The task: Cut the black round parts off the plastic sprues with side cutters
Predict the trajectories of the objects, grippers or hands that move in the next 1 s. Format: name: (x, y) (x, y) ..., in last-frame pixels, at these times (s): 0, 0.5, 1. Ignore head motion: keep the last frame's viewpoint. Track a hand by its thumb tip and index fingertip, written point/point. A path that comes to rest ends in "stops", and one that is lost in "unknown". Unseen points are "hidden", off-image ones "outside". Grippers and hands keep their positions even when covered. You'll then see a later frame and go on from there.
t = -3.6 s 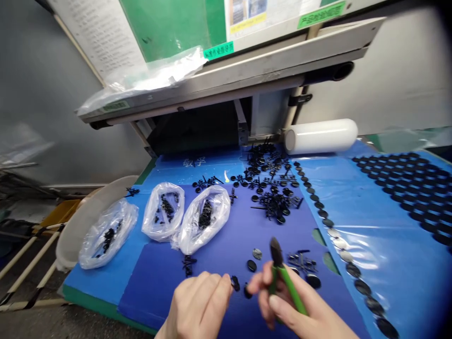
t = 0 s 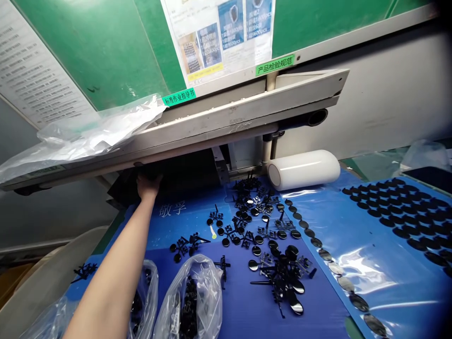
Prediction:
black plastic sprue with round parts: hidden (192, 214) (219, 233)
left hand: (157, 175)/(151, 170) (191, 200)/(190, 200) (210, 238)/(207, 232)

